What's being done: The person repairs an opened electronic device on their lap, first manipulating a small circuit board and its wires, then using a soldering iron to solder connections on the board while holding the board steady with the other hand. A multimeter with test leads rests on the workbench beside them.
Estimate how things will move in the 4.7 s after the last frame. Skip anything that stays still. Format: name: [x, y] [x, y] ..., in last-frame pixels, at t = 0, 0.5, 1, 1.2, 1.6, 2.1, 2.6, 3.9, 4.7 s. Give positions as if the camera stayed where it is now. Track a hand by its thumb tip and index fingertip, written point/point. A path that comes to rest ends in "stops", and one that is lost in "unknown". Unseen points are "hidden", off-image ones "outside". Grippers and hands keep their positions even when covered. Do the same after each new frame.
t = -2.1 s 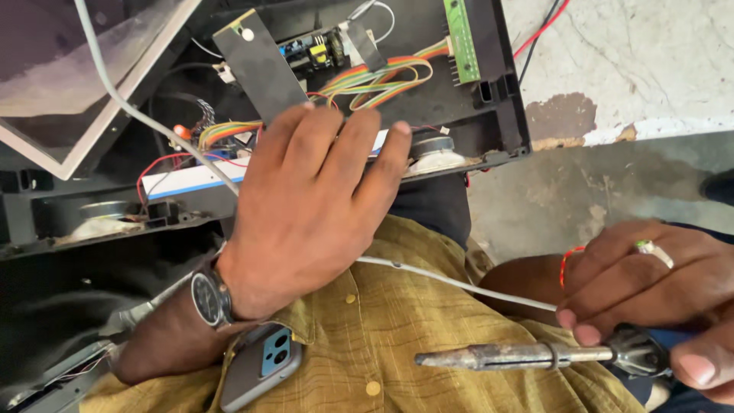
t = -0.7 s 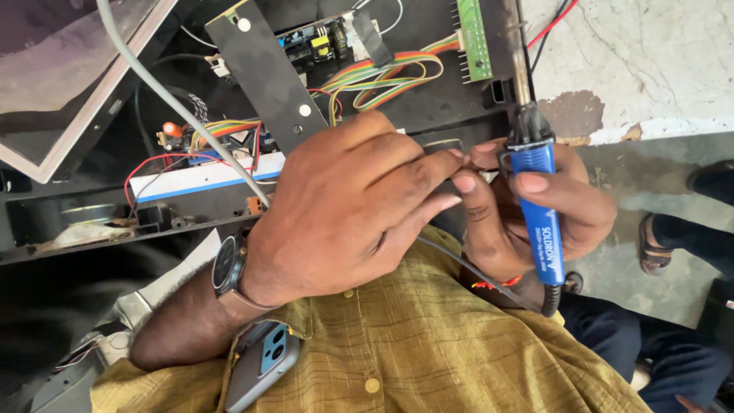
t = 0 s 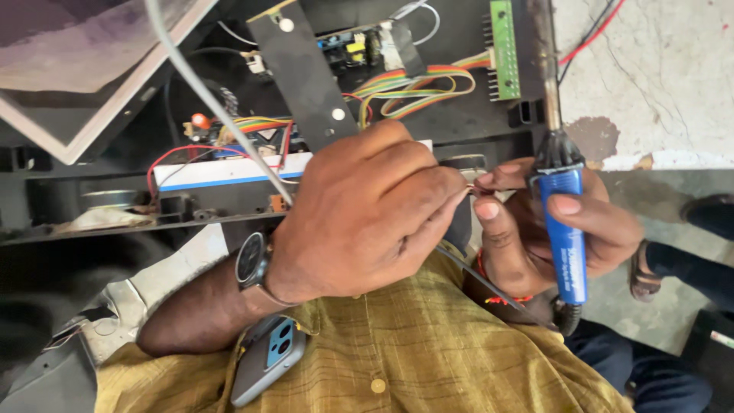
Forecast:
blue soldering iron: [557, 153] [563, 146] [547, 134] [548, 127] [539, 131] [493, 196] [419, 218] [436, 214] [437, 212]
round yellow flux tin: hidden hidden hidden outside outside [47, 234] [90, 223] [204, 136] [195, 137]
thin red and black wire with white connector: [474, 188] [484, 184] [483, 176] [482, 163] [455, 149] stops
left hand: [455, 202]/[456, 184] [450, 205]/[448, 189] [441, 214]/[450, 195] [429, 234]/[426, 181] [15, 128]/[50, 160] outside/[37, 262] [201, 407]/[150, 381] [173, 188]/[200, 74] [157, 196]/[197, 77]
right hand: [489, 198]/[575, 194] [494, 188]/[578, 192] [487, 178]/[555, 178] [487, 175]/[550, 177] [498, 205]/[551, 177] [529, 281]/[566, 207] [453, 274]/[464, 209] [472, 245]/[466, 200] [469, 235]/[469, 192]

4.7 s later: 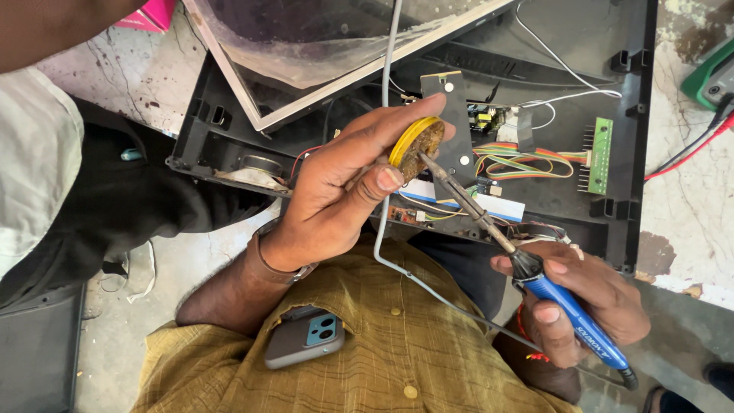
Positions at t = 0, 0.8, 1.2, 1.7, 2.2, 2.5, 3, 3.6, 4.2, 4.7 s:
blue soldering iron: [525, 266] [526, 263] [527, 261] [526, 260] [542, 262] [530, 259] [530, 262] [525, 258] stops
right hand: [549, 294]/[561, 258] [545, 295]/[552, 254] [549, 299]/[558, 256] [551, 297]/[560, 254] [576, 305]/[575, 256] [566, 300]/[565, 256] [567, 300]/[570, 257] [555, 296]/[559, 253] [545, 293]/[554, 252] [544, 292]/[552, 249]

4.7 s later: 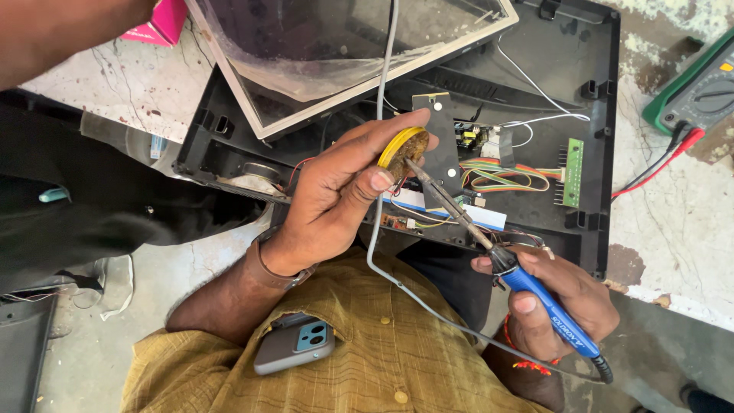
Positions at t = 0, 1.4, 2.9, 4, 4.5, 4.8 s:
blue soldering iron: [501, 259] [561, 268] [595, 257] [626, 263] [622, 266] [628, 266]
round yellow flux tin: [404, 154] [392, 148] [280, 73] stops
left hand: [385, 175]/[412, 123] [378, 172]/[394, 103] [298, 101]/[256, 41] [413, 194]/[404, 145] [402, 192]/[390, 150] [388, 184]/[374, 151]
right hand: [522, 292]/[529, 253] [609, 318]/[599, 266] [639, 313]/[622, 269] [640, 314]/[665, 274] [637, 320]/[663, 280] [642, 320]/[666, 281]

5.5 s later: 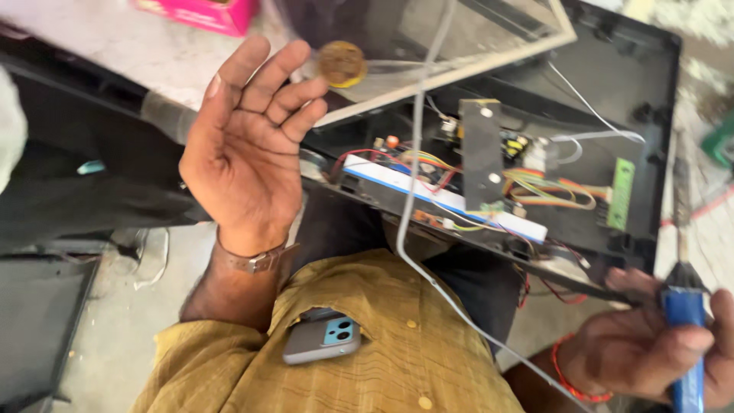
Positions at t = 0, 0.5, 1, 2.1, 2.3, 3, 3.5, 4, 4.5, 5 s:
blue soldering iron: [684, 281] [679, 263] [672, 260] [677, 284] [680, 286] [649, 412] [614, 324] [647, 318] [584, 319] [591, 320]
green solder wire spool: hidden hidden hidden hidden [253, 80] [436, 211] [463, 300] [516, 384] [529, 318] [504, 287]
left hand: [210, 90]/[260, 50] [133, 73]/[200, 18] [14, 38]/outside [153, 116]/[204, 66] [242, 114]/[273, 73] [461, 223]/[480, 177] [479, 322]/[519, 292] [504, 383]/[551, 377] [511, 339]/[549, 321] [505, 295]/[531, 274]
right hand: [702, 351]/outside [687, 316]/[630, 287] [666, 318]/[624, 280] [693, 347]/outside [694, 351]/outside outside/[710, 412] [585, 348]/[646, 356] [566, 320]/[620, 317] [575, 353]/[542, 321] [536, 339]/[547, 314]

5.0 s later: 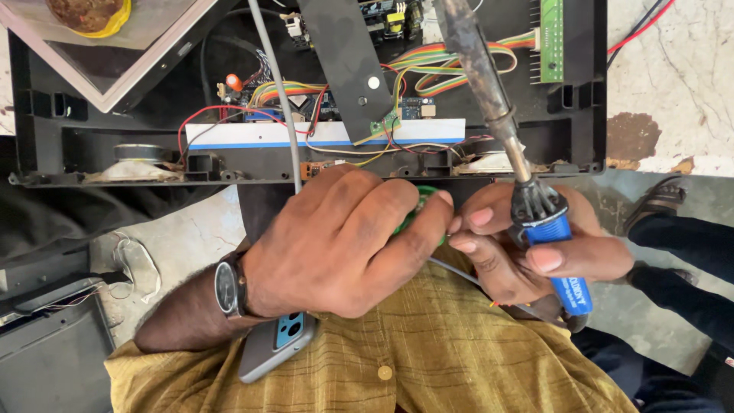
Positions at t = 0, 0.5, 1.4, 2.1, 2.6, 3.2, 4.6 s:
blue soldering iron: [536, 204] [566, 194] [641, 160] [661, 149] [681, 136] [676, 136] [663, 140]
green solder wire spool: [424, 210] [424, 252] [313, 135] [333, 136] [335, 124] [336, 127] [331, 146]
left hand: [419, 227]/[435, 197] [417, 250]/[431, 219] [359, 119]/[332, 93] [359, 122]/[342, 99] [353, 118]/[332, 85] [359, 121]/[336, 84] [364, 124]/[341, 96]
right hand: [485, 244]/[484, 218] [537, 244]/[489, 205] [704, 204]/[699, 158] outside/[727, 151] outside/[728, 134] outside/[732, 131] outside/[733, 141]

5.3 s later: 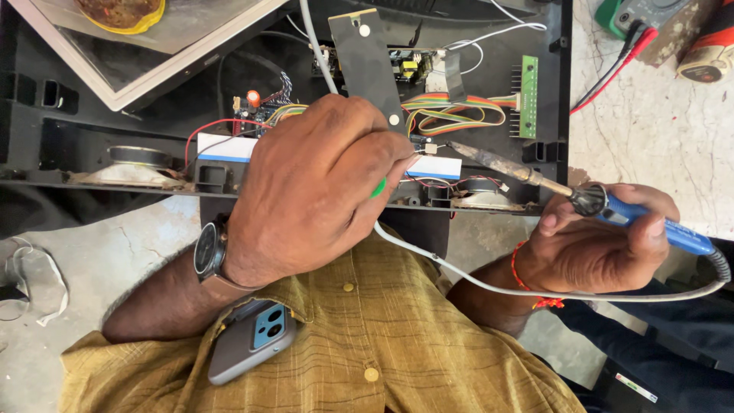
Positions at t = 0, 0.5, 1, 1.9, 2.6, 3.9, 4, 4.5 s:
blue soldering iron: [588, 200] [587, 202] [584, 201] [581, 205] [580, 206] [576, 208] stops
right hand: [670, 234]/[628, 209] [668, 232]/[627, 207] [662, 230]/[623, 205] [659, 235]/[619, 208] [661, 232]/[619, 207] [655, 230]/[617, 207] stops

